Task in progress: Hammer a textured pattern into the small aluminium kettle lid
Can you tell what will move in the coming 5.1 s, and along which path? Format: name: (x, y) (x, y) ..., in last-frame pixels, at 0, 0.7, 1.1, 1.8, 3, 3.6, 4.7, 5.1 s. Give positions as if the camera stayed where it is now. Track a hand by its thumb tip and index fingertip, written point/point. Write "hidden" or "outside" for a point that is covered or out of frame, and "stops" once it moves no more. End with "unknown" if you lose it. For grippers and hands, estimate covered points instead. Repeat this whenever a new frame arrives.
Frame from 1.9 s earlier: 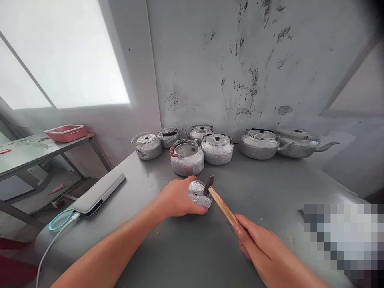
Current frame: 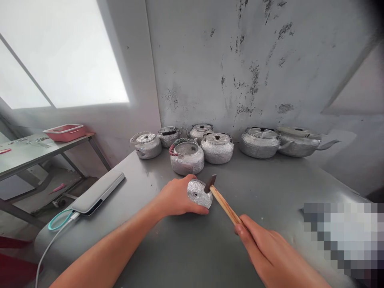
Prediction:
right hand: (237, 229)/(244, 251) (240, 221)/(249, 246) (237, 231)/(239, 247) (231, 224)/(238, 247) (232, 219)/(237, 241) (235, 214)/(237, 235) (233, 232)/(235, 245) (234, 217)/(240, 242)

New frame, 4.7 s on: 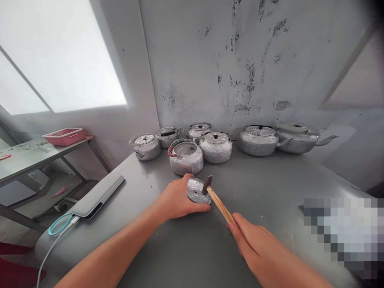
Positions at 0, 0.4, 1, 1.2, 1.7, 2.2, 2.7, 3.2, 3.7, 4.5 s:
small hammer with wooden handle: (225, 212) (228, 207) (226, 209) (227, 206) (230, 202) (229, 210) (240, 205) (227, 209) (225, 208) (223, 210)
right hand: (233, 231)/(235, 244) (234, 216)/(240, 241) (233, 215)/(238, 241) (234, 217)/(237, 241) (234, 213)/(239, 235) (232, 214)/(240, 237) (232, 208)/(232, 206) (227, 216)/(230, 235) (227, 215)/(236, 239) (227, 215)/(235, 239)

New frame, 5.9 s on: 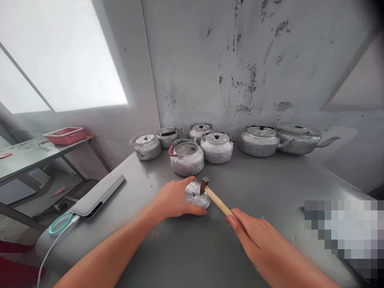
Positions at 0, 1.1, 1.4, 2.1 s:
small hammer with wooden handle: (224, 209) (241, 201) (239, 205) (225, 208)
right hand: (230, 217)/(233, 239) (238, 206)/(231, 202) (236, 214)/(235, 202) (228, 218)/(227, 234)

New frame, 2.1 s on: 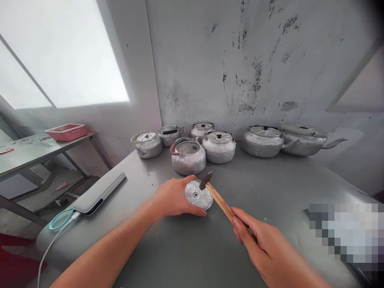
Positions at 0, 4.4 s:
small round aluminium kettle lid: (199, 195) (207, 206)
left hand: (207, 215)/(197, 178) (197, 197)/(203, 189)

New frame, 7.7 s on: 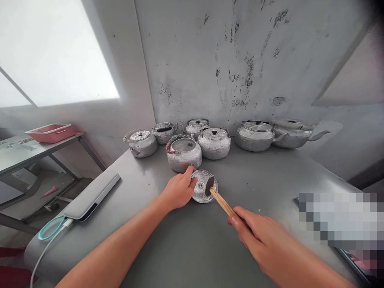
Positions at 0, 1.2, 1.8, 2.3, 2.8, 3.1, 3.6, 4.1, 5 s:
right hand: (231, 217)/(239, 239) (234, 213)/(244, 237) (236, 218)/(235, 233) (228, 220)/(234, 238) (232, 216)/(222, 223) (233, 215)/(221, 221) (230, 213)/(222, 219) (228, 214)/(228, 228) (234, 215)/(228, 228)

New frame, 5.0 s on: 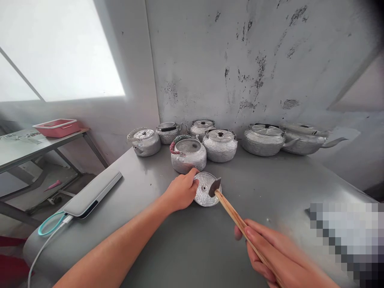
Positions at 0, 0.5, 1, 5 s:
small round aluminium kettle lid: (206, 189) (206, 188) (204, 190) (200, 196)
left hand: (198, 180)/(200, 178) (198, 179)/(200, 178) (197, 181)/(195, 182) (196, 194)/(188, 190)
right hand: (241, 225)/(233, 238) (236, 228)/(235, 245) (234, 228)/(233, 246) unknown

